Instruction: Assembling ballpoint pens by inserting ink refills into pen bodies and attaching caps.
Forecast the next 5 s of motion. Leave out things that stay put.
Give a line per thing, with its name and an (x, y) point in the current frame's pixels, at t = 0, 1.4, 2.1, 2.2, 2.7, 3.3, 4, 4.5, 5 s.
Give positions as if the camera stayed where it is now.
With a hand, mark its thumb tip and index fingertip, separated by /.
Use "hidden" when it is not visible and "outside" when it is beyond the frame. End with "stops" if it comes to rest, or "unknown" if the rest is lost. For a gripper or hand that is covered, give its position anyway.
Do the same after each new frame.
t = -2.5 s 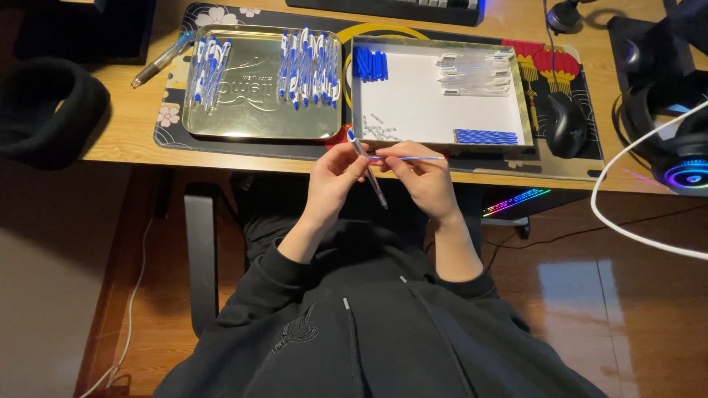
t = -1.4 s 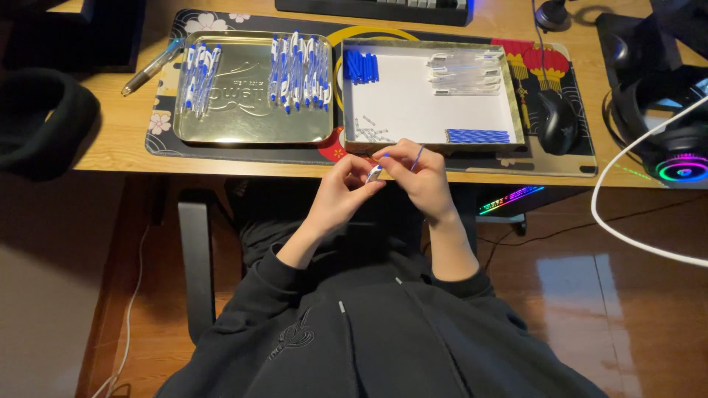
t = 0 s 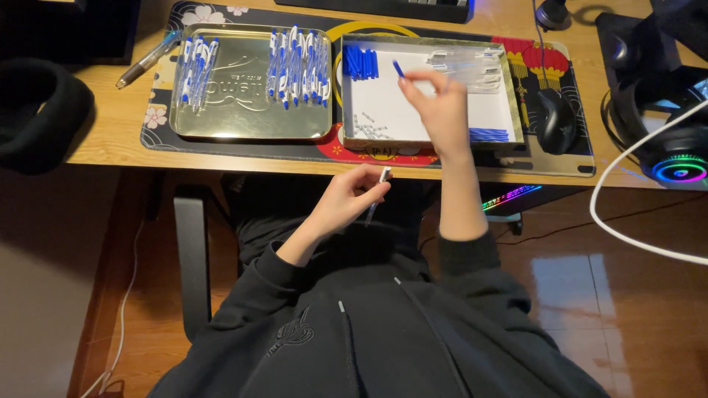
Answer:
blue ink refill: hidden (383, 104) (424, 88) (430, 86) (429, 84) (586, 28) (494, 38) (500, 34) (414, 94)
clear pen barrel with white clip: (378, 190) (361, 169) (359, 121) (374, 115) (397, 86) (517, 40) (467, 57) (462, 64) hidden
blue pen plunger: (398, 70) (382, 67) stops
blue ink refill: hidden hidden hidden hidden (379, 131) (375, 116) (370, 116) (368, 117) (374, 122)
left hand: (387, 187)/(389, 178) (354, 156)/(353, 134) (315, 135)/(321, 128) (333, 143)/(338, 138) (369, 164)/(371, 161) (362, 158)/(365, 161) stops
right hand: (400, 82)/(400, 76) (367, 115)/(362, 122) (390, 114)/(384, 100) (391, 105)/(388, 93) (391, 98)/(385, 88) (534, 24)/(511, 8) (482, 48)/(470, 42) (485, 47)/(472, 39) (387, 102)/(377, 100)

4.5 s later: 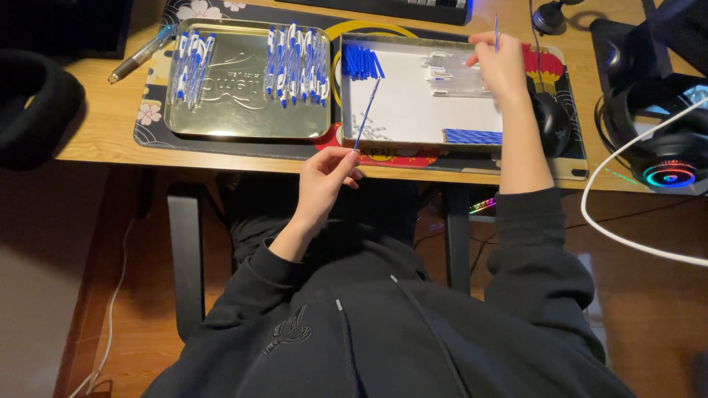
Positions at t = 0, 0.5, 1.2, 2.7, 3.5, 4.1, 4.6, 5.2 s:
blue ink refill: (497, 34) (413, 93) (393, 96) (372, 76) (468, 84) (479, 108) (478, 79) (398, 140)
blue ink refill: (366, 115) (372, 120) (360, 113) (349, 109) (427, 125) (471, 133) hidden hidden
left hand: (356, 155)/(358, 159) (360, 158)/(363, 160) (351, 152)/(357, 153) (347, 148)/(357, 154) (344, 149)/(347, 135) stops
right hand: (482, 47)/(470, 39) (386, 101)/(376, 98) (382, 116)/(384, 115) (355, 92)/(336, 96) (461, 103)/(459, 102) (465, 126)/(470, 127) (464, 85)/(466, 109) (396, 130)/(376, 151)

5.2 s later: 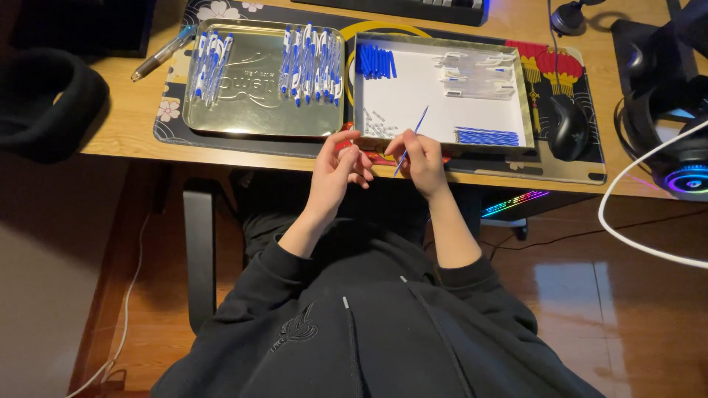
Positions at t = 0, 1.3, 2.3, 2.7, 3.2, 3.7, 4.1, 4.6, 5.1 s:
blue ink refill: (412, 140) (408, 140) (409, 144) (409, 145) (407, 146) (406, 147) (406, 147) (429, 146) (415, 155)
clear pen barrel with white clip: hidden hidden (323, 142) (367, 157) (362, 159) (372, 155) (375, 154) (375, 160) (361, 165)
blue pen plunger: hidden hidden (325, 128) (372, 147) (371, 145) (376, 142) (379, 142) (385, 149) (357, 130)
left hand: (353, 146)/(357, 132) (267, 87)/(266, 85) (331, 139)/(332, 135) (373, 157)/(378, 152) (375, 158)/(379, 153) (371, 159)/(379, 150) (368, 154)/(381, 153) (379, 162)/(377, 152) (360, 148)/(365, 135)
right hand: (410, 130)/(388, 151) (402, 132)/(385, 154) (403, 133)/(387, 153) (401, 135)/(387, 154) (400, 135)/(386, 155) (400, 137)/(387, 155) (399, 137)/(386, 156) (434, 132)/(409, 156) (409, 146)/(394, 147)

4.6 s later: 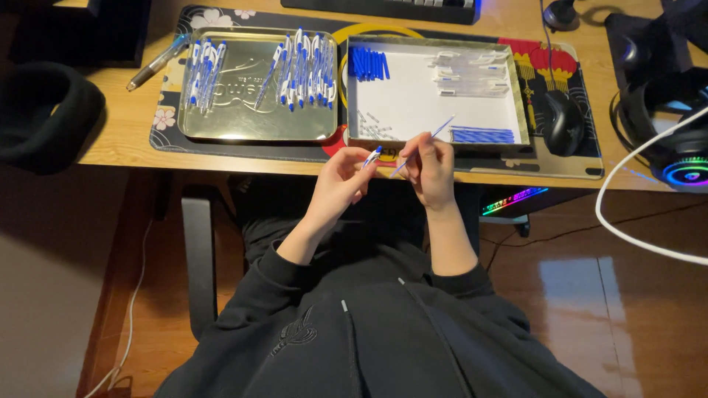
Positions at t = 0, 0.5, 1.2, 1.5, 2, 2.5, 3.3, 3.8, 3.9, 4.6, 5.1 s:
blue ink refill: (423, 146) (408, 156) (392, 174) (381, 177) (399, 157) (402, 153) (419, 153) (471, 154) (464, 150) (451, 157) (442, 162)
clear pen barrel with white clip: (368, 161) (355, 168) (355, 163) (350, 157) (357, 162) (352, 163) (364, 166) (382, 168) (375, 161) (363, 167) (349, 158)
blue pen plunger: (378, 150) (350, 132) (329, 129) (322, 129) (350, 141) (343, 132) (376, 154) (421, 145) (420, 146) (381, 162) (404, 156)
left hand: (373, 164)/(371, 154) (353, 151)/(357, 137) (341, 143)/(341, 131) (336, 142)/(334, 130) (365, 159)/(364, 142) (357, 153)/(357, 146) (376, 168)/(365, 163) (378, 170)/(387, 175) (378, 170)/(384, 165) (377, 182)/(378, 176) (366, 163)/(374, 158)
right hand: (426, 133)/(403, 157) (402, 147)/(387, 148) (368, 161)/(356, 155) (362, 164)/(352, 157) (384, 154)/(370, 152) (392, 147)/(379, 150) (376, 150)/(375, 145) (436, 135)/(426, 135) (432, 136)/(424, 135) (378, 168)/(378, 159) (396, 165)/(400, 152)

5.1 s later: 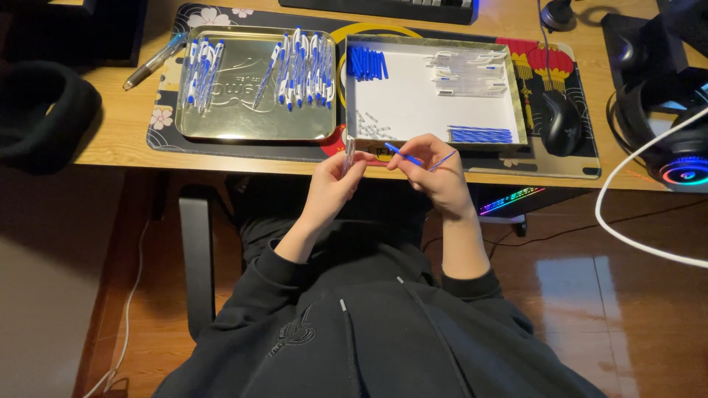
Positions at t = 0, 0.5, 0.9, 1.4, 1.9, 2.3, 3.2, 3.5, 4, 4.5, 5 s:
blue ink refill: (441, 161) (436, 149) (411, 40) (391, 18) (402, 41) (424, 72) (483, 152) (453, 147) (505, 91) (564, 34) (479, 56)
clear pen barrel with white clip: (348, 157) (344, 154) (345, 151) (346, 154) (351, 148) (325, 163) (404, 158) (406, 144) (456, 75) (505, 59) (469, 61)
blue pen plunger: (404, 155) (395, 137) (395, 55) (386, 65) stops
blue ink refill: hidden hidden hidden hidden hidden hidden hidden hidden (395, 148) (393, 149) (381, 143)
left hand: (365, 162)/(373, 158) (361, 160)/(369, 153) (362, 155)/(371, 156) (362, 157)/(373, 157) (360, 154)/(372, 158) (294, 140)/(332, 174) (356, 170)/(378, 167) (371, 171)/(380, 166) (383, 179)/(390, 174) (383, 177)/(389, 173) (378, 170)/(384, 168)
right hand: (395, 165)/(399, 151) (388, 147)/(391, 127) (392, 58)/(393, 58) (386, 36)/(390, 38) (401, 58)/(402, 77) (363, 173)/(357, 167) (439, 143)/(438, 135) (411, 140)/(409, 134) (451, 85)/(445, 76) (518, 28)/(518, 22) (482, 60)/(483, 54)

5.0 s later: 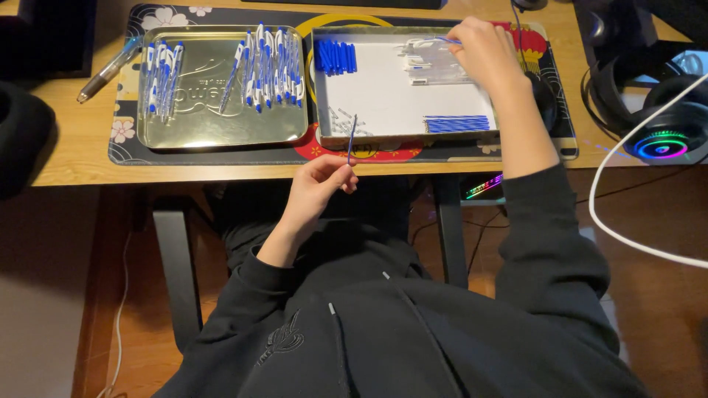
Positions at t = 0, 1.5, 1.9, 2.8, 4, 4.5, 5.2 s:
blue ink refill: (447, 41) (341, 65) (374, 71) (449, 84) (447, 89) (450, 102) (526, 77)
blue ink refill: (351, 140) (380, 156) (359, 150) hidden hidden hidden hidden
blue and white ballpoint pen: (232, 76) (232, 76) (232, 76) (232, 76) (232, 76) (232, 76) (226, 130)
left hand: (350, 168)/(356, 166) (359, 180)/(363, 179) (349, 170)/(354, 169) (351, 168)/(363, 168) (299, 139)/(311, 134) (216, 102)/(212, 102) (274, 148)/(269, 146)
right hand: (451, 45)/(451, 38) (329, 88)/(327, 88) (320, 75)/(320, 78) (433, 73)/(436, 72) (435, 97)/(433, 107) (439, 100)/(425, 109) (516, 91)/(528, 72)

